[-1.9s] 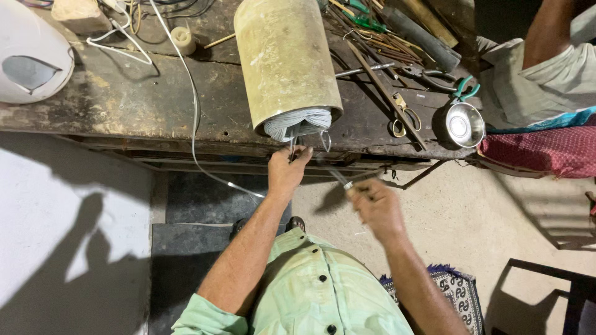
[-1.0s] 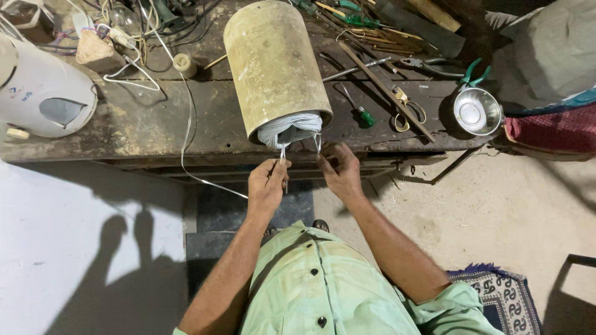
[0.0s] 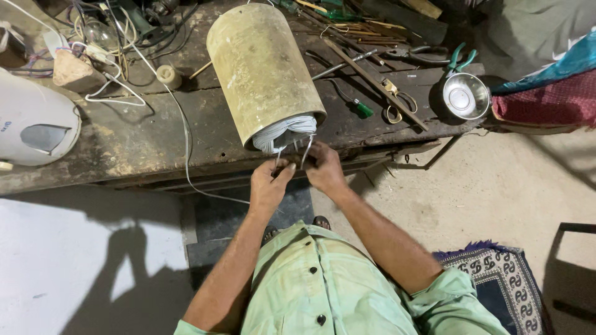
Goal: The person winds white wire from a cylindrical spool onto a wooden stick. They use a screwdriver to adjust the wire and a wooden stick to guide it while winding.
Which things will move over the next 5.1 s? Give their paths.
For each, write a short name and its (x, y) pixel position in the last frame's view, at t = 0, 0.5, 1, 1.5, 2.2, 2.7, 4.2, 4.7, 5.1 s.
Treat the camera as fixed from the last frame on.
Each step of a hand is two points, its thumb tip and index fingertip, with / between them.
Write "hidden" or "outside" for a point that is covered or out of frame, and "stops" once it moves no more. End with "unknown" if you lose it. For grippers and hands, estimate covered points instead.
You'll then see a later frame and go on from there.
short white binding wire: (304, 156) (278, 165) (292, 169) (285, 157) (305, 178) (301, 156) (301, 167) (292, 168) (295, 155)
left hand: (290, 168)/(288, 167) (268, 182)/(275, 181) (277, 184)/(281, 199) (261, 168)/(272, 182) (281, 200)/(289, 217) (299, 173)/(301, 158) (295, 191)/(298, 186) (264, 170)/(261, 176) (295, 162)/(299, 165)
right hand: (301, 160)/(297, 155) (286, 206)/(285, 201) (331, 143)/(326, 151) (308, 141)/(311, 139) (305, 137)/(312, 138) (315, 147)/(311, 145) (305, 165)/(304, 162) (303, 178)/(302, 172) (304, 182)/(301, 167)

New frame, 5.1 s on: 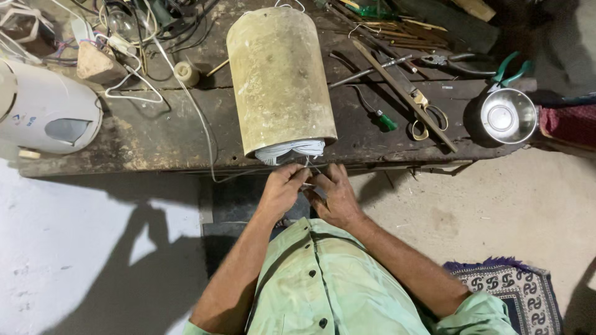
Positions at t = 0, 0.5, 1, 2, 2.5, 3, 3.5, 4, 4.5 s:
short white binding wire: (307, 165) (305, 167) (295, 169) (307, 162) (327, 161) (327, 164) (325, 161) (309, 172) (299, 185)
left hand: (307, 172)/(311, 174) (298, 200)/(300, 197) (297, 196)/(294, 184) (251, 181)/(251, 179) (281, 214)/(281, 207) (296, 189)/(295, 189) (279, 195)/(278, 192) (279, 207)/(278, 201) (292, 226)/(292, 220)
right hand: (313, 194)/(311, 180) (320, 203)/(317, 172) (303, 188)/(314, 182) (361, 174)/(355, 176) (389, 157)/(376, 159) (373, 107)/(368, 125) (368, 92)/(363, 107) (340, 169)/(348, 160) (313, 216)/(307, 210)

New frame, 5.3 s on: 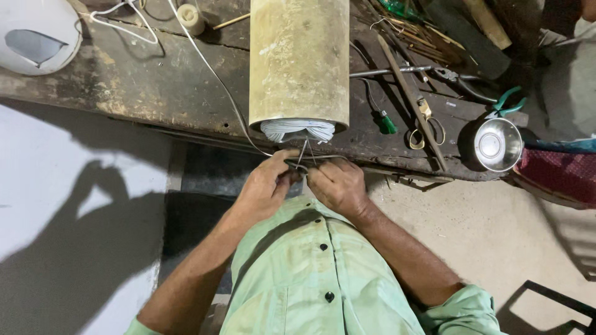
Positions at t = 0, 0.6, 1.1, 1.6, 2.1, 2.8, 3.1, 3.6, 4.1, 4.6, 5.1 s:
brass-handled scissors: (425, 115) (425, 115) (425, 115) (425, 115) (425, 115) (426, 114) (429, 110) (426, 98) (424, 127) (431, 192) (392, 166)
long wooden stick: (412, 102) (412, 102) (412, 102) (412, 102) (412, 102) (412, 102) (412, 102) (411, 86) (376, 92) stops
short white binding wire: (304, 154) (307, 153) (320, 160) (298, 164) (325, 159) (299, 148) stops
left hand: (293, 179)/(298, 160) (249, 151)/(256, 151) (290, 180)/(292, 175) (272, 181)/(277, 173) (292, 163)/(293, 162) (304, 154)/(305, 159) (298, 159)/(302, 159) (296, 163)/(299, 158) (302, 158)/(307, 158) (301, 162)/(307, 154) (300, 160)/(304, 148)
right hand: (310, 178)/(313, 176) (358, 138)/(368, 140) (377, 120)/(383, 124) (379, 113)/(380, 109) (348, 177)/(349, 174) (413, 143)/(417, 138) (427, 134)/(435, 124) (421, 109)/(422, 107) (416, 154)/(434, 137) (425, 202)/(428, 203) (393, 178)/(394, 161)

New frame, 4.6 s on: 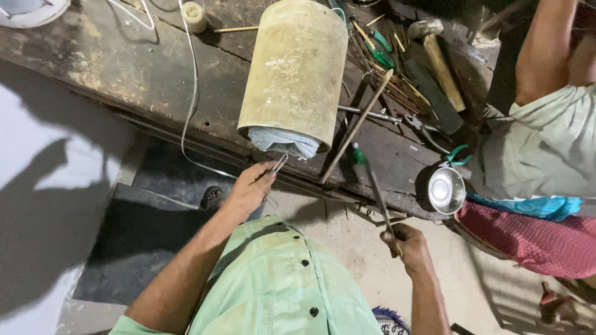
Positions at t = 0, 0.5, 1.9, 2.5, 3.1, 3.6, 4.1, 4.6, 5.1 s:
brass-handled scissors: (387, 223) (357, 193) (395, 194) (380, 148) stops
short white binding wire: (279, 165) (279, 161) (205, 185) (267, 200) (278, 177) (269, 183) (288, 183) (252, 197) (244, 185)
long white binding wire: (196, 93) (196, 93) (196, 93) (196, 93) (198, 94) (187, 100) (197, 93) (204, 93) (230, 91)
left hand: (274, 175)/(281, 168) (274, 173)/(280, 162) (227, 186)/(236, 185) (259, 181)/(278, 197) (191, 167)/(185, 155) (225, 212)/(230, 202) (231, 236)/(233, 217) (235, 187)/(245, 184) (221, 161)/(221, 149)
right hand: (381, 232)/(383, 234) (357, 204)/(359, 189) (392, 202)/(397, 198) (282, 219)/(280, 200) (296, 206)/(294, 207) (278, 212)/(277, 214) (292, 202)/(290, 203) (281, 227)/(281, 231) (291, 199)/(288, 202)

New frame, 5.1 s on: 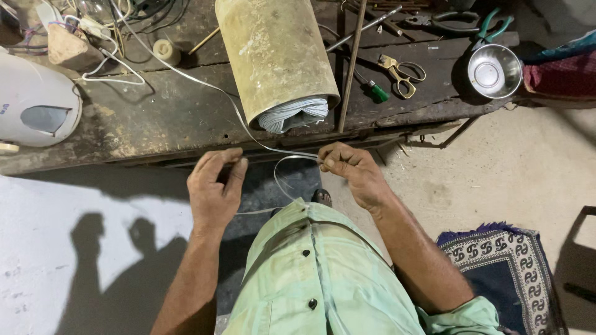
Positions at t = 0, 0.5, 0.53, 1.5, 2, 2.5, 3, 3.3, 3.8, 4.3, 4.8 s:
yellowish cylindrical motor stator with white windings: (277, 54) (277, 54) (277, 54) (277, 54) (277, 54) (277, 54) (277, 54) (277, 54) (278, 51) (275, 51) (248, 59)
green-handled bent screwdriver: (371, 84) (371, 84) (371, 84) (371, 84) (371, 84) (369, 82) (347, 167) (292, 163) (289, 161) (287, 163) (275, 164)
short white binding wire: (279, 171) (301, 170) (300, 170) (281, 201) (296, 170) (326, 204) (285, 196) (275, 181) hidden hidden hidden
long white binding wire: (228, 98) (213, 112) (213, 110) (204, 114) (225, 107) (223, 113) (204, 112) (195, 107) (148, 119) (164, 108) (185, 103)
left hand: (248, 161)/(242, 151) (300, 178)/(302, 162) (298, 177)/(300, 163) (284, 177)/(284, 170) (282, 164)/(286, 159) (268, 161)/(274, 159) (258, 169)/(266, 168) (260, 173)/(268, 174) (271, 123)/(267, 76) (254, 123)/(261, 81) (223, 141)/(210, 103)
right hand: (326, 164)/(325, 167) (309, 173)/(310, 174) (308, 175)/(310, 176) (292, 183)/(287, 172) (298, 175)/(296, 160) (371, 91)/(380, 79) (346, 178)/(349, 171) (292, 168)/(292, 172) (293, 161)/(284, 168) (294, 165)/(283, 172) (281, 163)/(278, 174)

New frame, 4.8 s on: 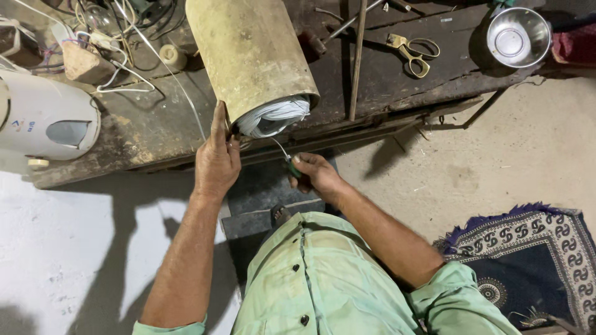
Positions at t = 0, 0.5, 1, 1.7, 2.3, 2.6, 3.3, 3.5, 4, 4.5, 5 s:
yellowish cylindrical motor stator with white windings: (251, 54) (250, 56) (251, 57) (250, 53) (259, 50) (265, 47) (284, 39) (285, 40) (286, 37) (276, 40) (253, 46)
green-handled bent screwdriver: (288, 158) (278, 159) (269, 161) (269, 162) (269, 148) (280, 143) (295, 150) (297, 139) (290, 131) (275, 140) (273, 147)
short white binding wire: hidden hidden hidden hidden hidden hidden (209, 152) (206, 153) (210, 149) (205, 167) hidden
long white binding wire: (191, 104) (184, 100) (178, 101) (179, 95) (174, 99) (174, 103) (155, 83) (160, 81) (157, 82) (169, 91) (185, 88)
left hand: (233, 139)/(216, 103) (231, 144)/(209, 110) (233, 141)/(213, 107) (233, 140)/(211, 106) (239, 133)/(225, 93) (246, 128)/(236, 83) (270, 112)/(280, 64) (273, 111)/(283, 64) (272, 111)/(284, 61) (258, 122)/(259, 74) (233, 138)/(212, 100)
right hand: (293, 157)/(291, 168) (277, 165)/(279, 163) (273, 162)/(269, 171) (274, 161)/(270, 174) (266, 147)/(263, 151) (281, 141)/(273, 150) (294, 145)/(289, 154) (297, 138)/(295, 145) (288, 133)/(292, 140) (268, 139)/(268, 143) (263, 155)/(278, 142)

